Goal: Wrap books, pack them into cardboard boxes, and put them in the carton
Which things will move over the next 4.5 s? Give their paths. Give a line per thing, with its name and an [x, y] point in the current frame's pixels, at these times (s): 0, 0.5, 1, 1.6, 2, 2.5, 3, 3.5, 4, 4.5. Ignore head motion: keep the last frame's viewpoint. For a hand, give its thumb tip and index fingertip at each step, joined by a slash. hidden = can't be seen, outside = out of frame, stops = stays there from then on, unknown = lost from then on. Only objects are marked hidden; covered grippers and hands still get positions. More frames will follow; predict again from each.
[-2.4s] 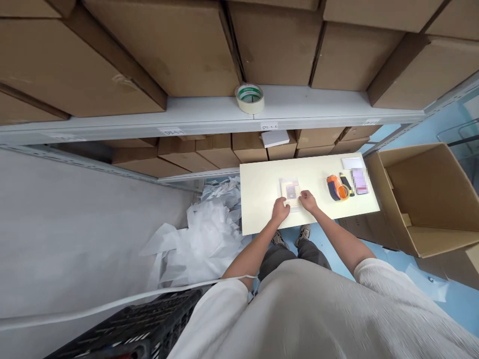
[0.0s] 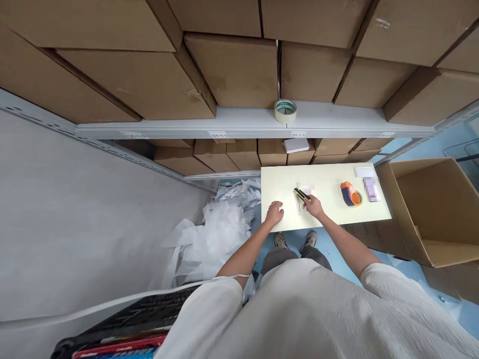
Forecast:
black and yellow utility knife: [302, 195] [298, 192] [303, 211] [308, 211] [317, 200] [349, 169] [361, 118] [360, 115] [364, 117] [364, 117]
left hand: [280, 211]/[283, 206] [286, 214]/[287, 206] [285, 215]/[286, 207] [283, 216]/[285, 209] [283, 216]/[285, 211] [296, 206]/[297, 199] [309, 196]/[309, 190] [308, 196]/[307, 191] [304, 203]/[304, 198] [306, 201]/[303, 197]
right hand: [304, 198]/[303, 199] [298, 193]/[299, 194] [306, 215]/[306, 215] [310, 213]/[312, 218] [317, 204]/[317, 205] [358, 171]/[349, 168] [370, 125]/[365, 120] [367, 123]/[361, 119] [321, 193]/[318, 191] [313, 194]/[312, 195]

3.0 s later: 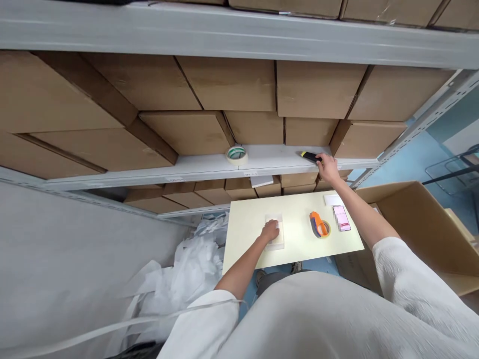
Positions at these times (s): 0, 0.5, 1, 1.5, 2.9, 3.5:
small book in clear plastic bag: [275, 230] [275, 230] [275, 230] [274, 230] [251, 229] [240, 217]
left hand: [277, 231]/[279, 224] [277, 232]/[278, 225] [273, 239]/[275, 233] [274, 237]/[273, 232] [245, 237]/[245, 229] [239, 231]/[241, 222]
right hand: [319, 162]/[315, 158] [315, 161]/[311, 157] [288, 228]/[285, 225] [280, 229]/[281, 230] [259, 233]/[259, 232] [251, 221]/[250, 219]

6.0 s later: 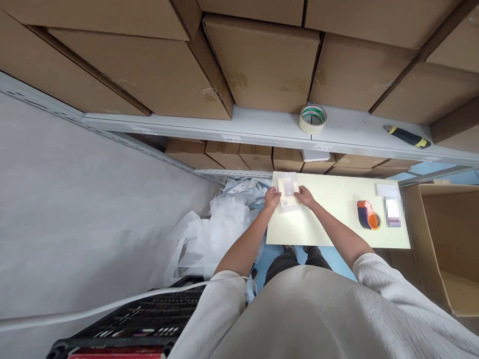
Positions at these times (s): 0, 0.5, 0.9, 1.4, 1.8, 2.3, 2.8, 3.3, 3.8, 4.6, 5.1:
left hand: [283, 192]/[281, 189] [277, 194]/[276, 183] [286, 201]/[288, 193] [306, 218]/[305, 209] [315, 245]/[313, 238] [280, 319]/[276, 308] outside outside outside outside outside
right hand: [295, 193]/[295, 192] [292, 194]/[292, 190] [304, 200]/[302, 199] [324, 214]/[319, 213] [331, 233]/[326, 233] [289, 294]/[283, 292] outside outside outside outside [286, 326]/[286, 309]

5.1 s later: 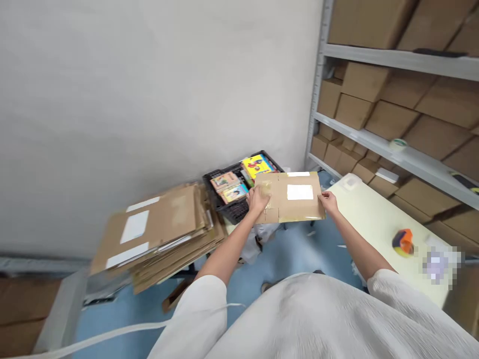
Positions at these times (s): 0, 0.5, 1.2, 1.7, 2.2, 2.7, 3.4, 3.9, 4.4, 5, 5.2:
small cardboard box with white labels: [290, 196] [348, 205] [366, 199] [374, 192] [373, 202] [370, 206] [373, 200] [381, 187] [374, 189] stops
left hand: [269, 196]/[261, 186] [331, 195]/[328, 186] [351, 188]/[353, 181] [367, 175]/[364, 178] [369, 185]/[360, 184] [363, 193]/[359, 189] [365, 180]/[357, 180] [373, 172]/[369, 170] [363, 179]/[369, 174] [355, 180]/[365, 177] [353, 182]/[364, 178]
right hand: [318, 195]/[320, 194] [378, 219]/[377, 216] [390, 217]/[391, 218] [395, 202]/[394, 206] [387, 209]/[390, 211] [388, 212]/[391, 213] [400, 207]/[405, 209] [417, 196]/[408, 199] [393, 198]/[398, 199] [399, 202]/[394, 197] [398, 205]/[394, 196]

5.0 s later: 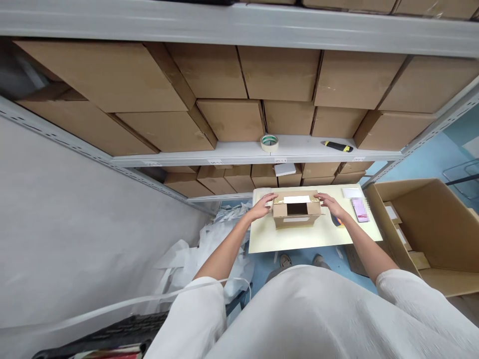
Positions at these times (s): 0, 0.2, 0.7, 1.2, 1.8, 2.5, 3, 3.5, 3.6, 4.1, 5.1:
orange and blue tape dispenser: [337, 218] [337, 218] [337, 218] [337, 218] [340, 211] [339, 212] [334, 190] [315, 198] [316, 199] [317, 199] [312, 203]
left hand: [273, 210]/[278, 196] [274, 220]/[278, 197] [281, 206]/[279, 193] [290, 213]/[289, 200] [308, 218]/[312, 210] [306, 217]/[309, 209] [306, 218]/[308, 211] [296, 218]/[299, 212] [295, 219]/[299, 213] [294, 218]/[298, 213] [297, 203]/[291, 196]
right hand: [322, 201]/[314, 197] [324, 206]/[314, 197] [314, 206]/[312, 195] [321, 212]/[319, 201] [330, 212]/[329, 207] [338, 220]/[336, 215] [342, 197]/[339, 190] [325, 200]/[320, 196] [325, 200]/[318, 197] [320, 209]/[321, 201] [323, 209]/[318, 203]

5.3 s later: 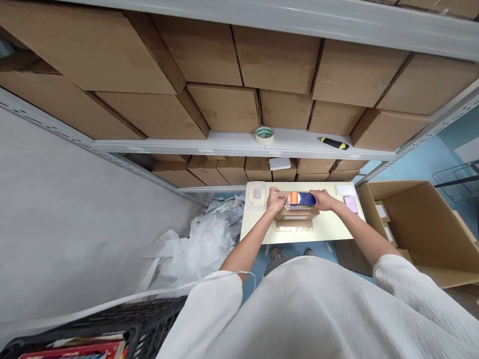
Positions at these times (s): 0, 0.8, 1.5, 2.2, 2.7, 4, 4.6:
orange and blue tape dispenser: [302, 199] [302, 197] [302, 197] [305, 199] [341, 200] [331, 204] [330, 208]
right hand: [314, 206]/[310, 200] [311, 203]/[310, 197] [311, 203]/[310, 196] [317, 202]/[313, 197] [352, 204]/[347, 200] [330, 204]/[335, 204] [332, 214]/[331, 210]

